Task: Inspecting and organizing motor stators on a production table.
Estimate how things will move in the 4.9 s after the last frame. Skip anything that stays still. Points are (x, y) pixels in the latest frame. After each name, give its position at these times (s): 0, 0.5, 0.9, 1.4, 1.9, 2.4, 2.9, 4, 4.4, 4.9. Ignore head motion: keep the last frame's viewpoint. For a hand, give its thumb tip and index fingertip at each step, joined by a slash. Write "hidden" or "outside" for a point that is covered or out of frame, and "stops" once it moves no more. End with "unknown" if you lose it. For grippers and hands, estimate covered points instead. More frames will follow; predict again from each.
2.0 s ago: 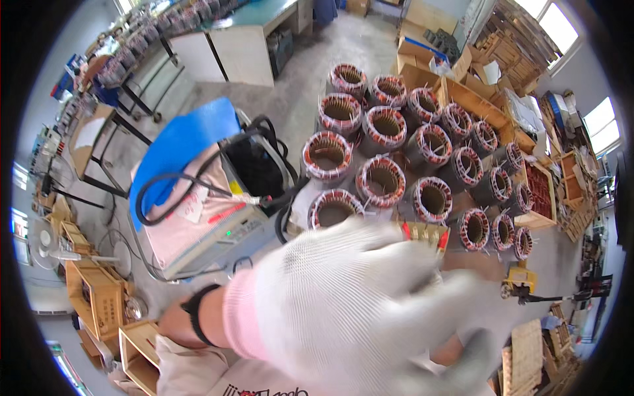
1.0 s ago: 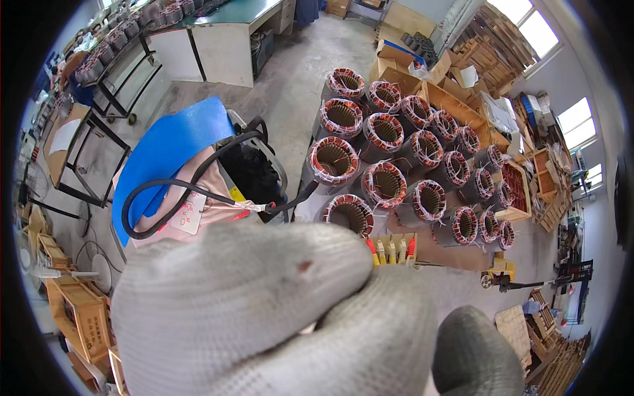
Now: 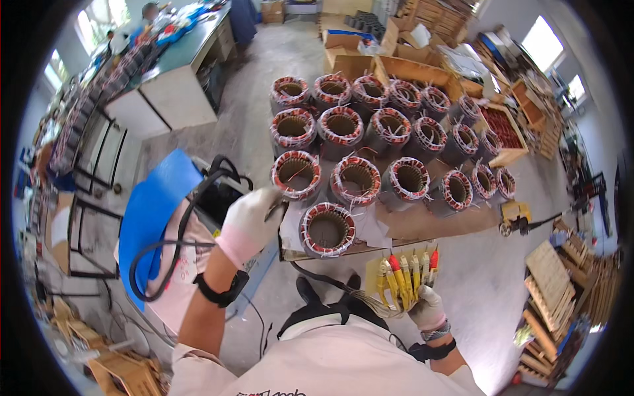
yellow board with test clips: (404, 277) (406, 275) (407, 273) (407, 283) (416, 281) (473, 276) (571, 275) hidden hidden hidden
thick black test cable: (319, 277) (321, 273) (323, 270) (340, 272) (342, 266) (337, 276) (344, 312) (370, 296) (330, 291) (307, 136)
left hand: (278, 216)/(277, 199) (283, 187)/(277, 203) (289, 234)/(287, 226) (314, 256)/(318, 237) (313, 250)/(313, 249) (379, 306)/(381, 291) (308, 311)/(307, 302) (347, 300)/(350, 280) (294, 297)/(293, 290) (261, 123)/(258, 110)
right hand: (420, 288)/(406, 266) (422, 289)/(409, 270) (422, 287)/(409, 269) (419, 297)/(409, 279) (423, 295)/(409, 278) (478, 300)/(464, 256) (579, 234)/(571, 213) unknown

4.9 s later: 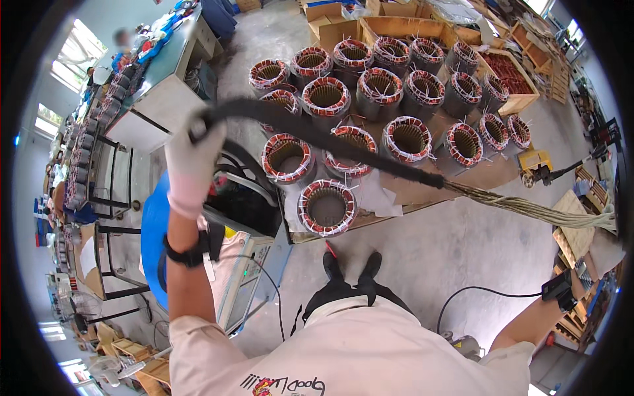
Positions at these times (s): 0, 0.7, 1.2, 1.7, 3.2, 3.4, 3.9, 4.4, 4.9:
yellow board with test clips: hidden (551, 197) (408, 197) (404, 195) (403, 204) stops
thick black test cable: (287, 121) (328, 80) (298, 89) (289, 93) stops
red pen: (331, 249) (331, 249) (331, 249) (331, 249) (325, 274) (312, 284) (278, 289) (255, 275) (233, 267)
left hand: (222, 128)/(218, 116) (290, 181)/(285, 176) (291, 212)/(293, 205) (266, 309)/(257, 301) (302, 348)/(300, 346) (312, 332)/(310, 329) (209, 274)/(200, 272) (212, 256)/(196, 241) (207, 260)/(201, 238)

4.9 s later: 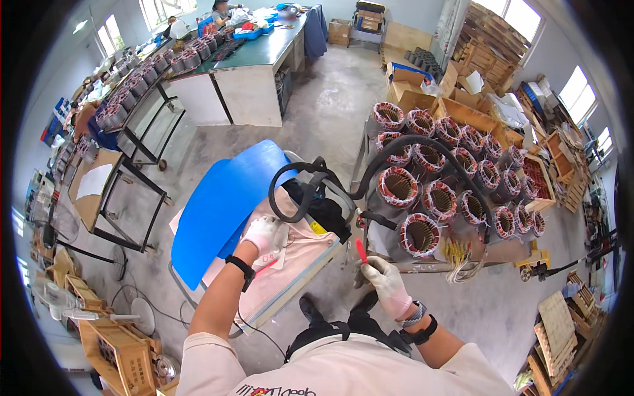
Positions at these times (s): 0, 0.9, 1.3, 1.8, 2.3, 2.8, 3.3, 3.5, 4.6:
red pen: (362, 252) (333, 252) (311, 237) (317, 237) (293, 225) (303, 217) (306, 213) (297, 220) (288, 232)
paper tag with red writing: (275, 246) (266, 257) (286, 261) (289, 261) (291, 261) (288, 254) (295, 248) (280, 249) (277, 258)
left hand: (277, 245)/(279, 223) (257, 242)/(256, 237) (270, 248)/(270, 248) (276, 248)/(279, 247) (277, 252)/(280, 247) (282, 244)/(284, 234) (284, 249)/(290, 240) (269, 256)/(274, 245) (272, 268)/(272, 254)
right hand: (363, 266)/(355, 268) (342, 263)/(338, 256) (318, 247)/(314, 244) (323, 247)/(321, 246) (290, 235)/(294, 234) (296, 226)/(293, 224) (301, 220)/(300, 218) (299, 230)/(297, 224) (293, 239)/(291, 224)

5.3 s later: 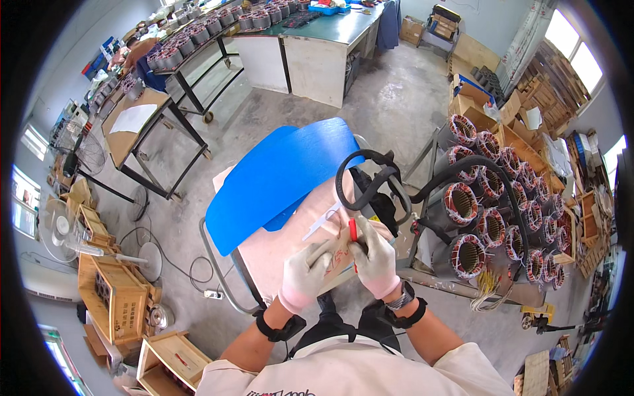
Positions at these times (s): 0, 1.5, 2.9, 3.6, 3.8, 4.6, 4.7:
red pen: (353, 233) (324, 226) (329, 239) (318, 237) stops
red pen: hidden (302, 237) (299, 249) (292, 247) stops
paper tag with red writing: (340, 253) (312, 237) (315, 247) (305, 242) stops
left hand: (324, 258)/(329, 244) (300, 250)/(298, 240) (288, 239)/(293, 243) (300, 261)/(297, 249) (339, 275)/(343, 267) (425, 299)/(427, 293) (432, 295)/(433, 288)
right hand: (353, 243)/(360, 217) (311, 257)/(313, 249) (306, 273)/(314, 272) (388, 300)/(395, 297) (402, 314)/(407, 310) (480, 299)/(482, 299) (469, 296)/(468, 298)

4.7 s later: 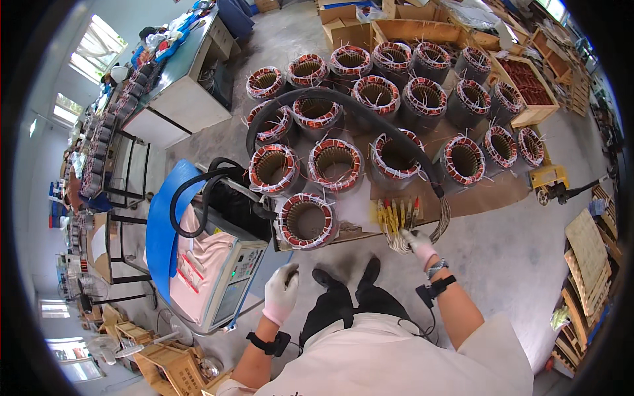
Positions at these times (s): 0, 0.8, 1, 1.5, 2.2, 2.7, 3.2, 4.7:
yellow board with test clips: (396, 214) (397, 207) (397, 219) (386, 272) (370, 290) (364, 295) (331, 297) (330, 282)
left hand: (294, 276)/(295, 268) (315, 258)/(314, 237) (331, 248)/(325, 222) (339, 255)/(337, 237) (353, 246)/(343, 217) (318, 268)/(327, 259) (310, 279)/(322, 266) (313, 261)/(318, 256)
right hand: (403, 235)/(410, 234) (407, 207)/(403, 204) (413, 224)/(405, 215) (418, 286)/(408, 256) (410, 295)/(411, 267) (406, 297)/(410, 276) (371, 288)/(368, 271) (348, 293)/(371, 258)

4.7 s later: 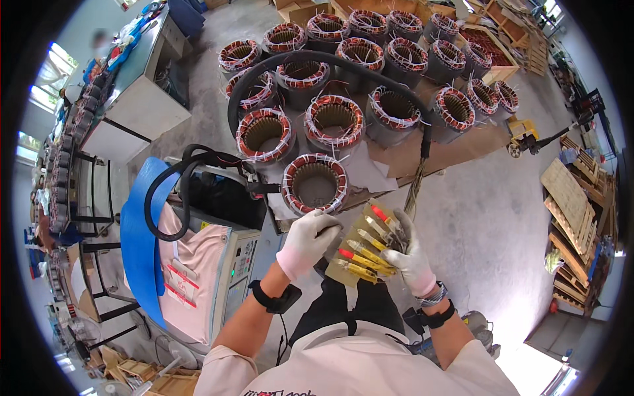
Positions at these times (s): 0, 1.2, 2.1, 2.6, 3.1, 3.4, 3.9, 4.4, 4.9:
yellow board with test clips: (365, 245) (361, 234) (364, 236) (364, 236) (362, 236) (362, 233) (362, 230) (364, 227) (361, 233)
left hand: (333, 229)/(336, 224) (337, 262)/(343, 261) (321, 236)/(324, 231) (320, 239)/(321, 227) (341, 263)/(349, 254) (338, 266)/(344, 261) (340, 167)/(339, 164) (336, 199)/(344, 187) (346, 191)/(349, 183)
right hand: (385, 254)/(394, 212) (393, 267)/(403, 242) (369, 260)/(363, 245) (371, 260)/(364, 242) (405, 255)/(393, 254) (385, 238)/(373, 222) (386, 233)/(372, 211) (384, 217)/(375, 206) (386, 227)/(380, 212)

